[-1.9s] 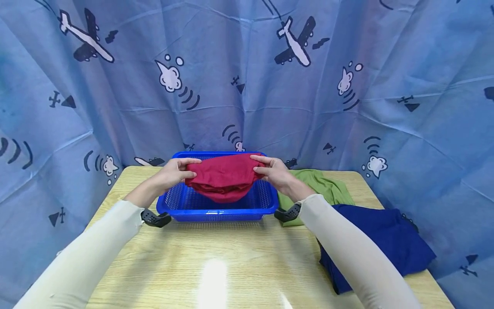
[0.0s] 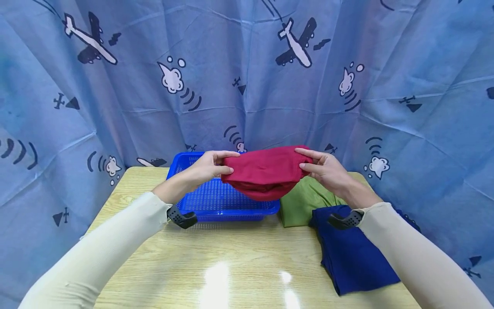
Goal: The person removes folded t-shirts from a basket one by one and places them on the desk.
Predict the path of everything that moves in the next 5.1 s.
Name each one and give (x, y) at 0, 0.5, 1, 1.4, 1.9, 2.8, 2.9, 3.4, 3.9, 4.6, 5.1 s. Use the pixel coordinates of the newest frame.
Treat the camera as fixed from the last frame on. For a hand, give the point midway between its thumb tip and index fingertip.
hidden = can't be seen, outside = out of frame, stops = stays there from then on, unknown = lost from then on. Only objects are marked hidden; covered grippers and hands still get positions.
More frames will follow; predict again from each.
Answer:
folded red t-shirt: (266, 172) (285, 173) (301, 181) (314, 181) (326, 183) (331, 196) (329, 200) (321, 221) (319, 229) (303, 243) (303, 249)
left hand: (245, 163) (262, 166) (278, 174) (289, 173) (303, 175) (310, 191) (309, 194) (307, 218) (297, 230) (281, 241) (276, 250)
right hand: (305, 158) (325, 157) (342, 165) (355, 168) (368, 170) (373, 186) (369, 188) (355, 208) (354, 219) (344, 236) (344, 246)

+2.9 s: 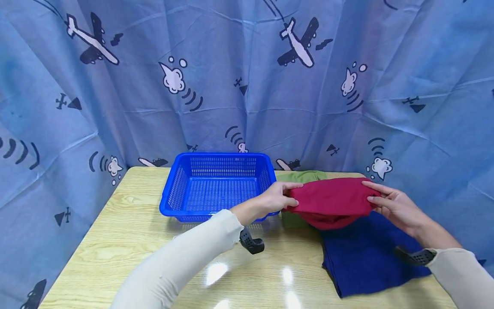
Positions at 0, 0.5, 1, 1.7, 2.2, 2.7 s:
folded red t-shirt: (331, 201) (322, 223) (320, 231) (305, 245) (304, 251) (304, 250)
left hand: (310, 195) (308, 219) (299, 231) (282, 242) (277, 251) (277, 253)
right hand: (372, 190) (357, 210) (356, 220) (346, 238) (346, 247) (346, 247)

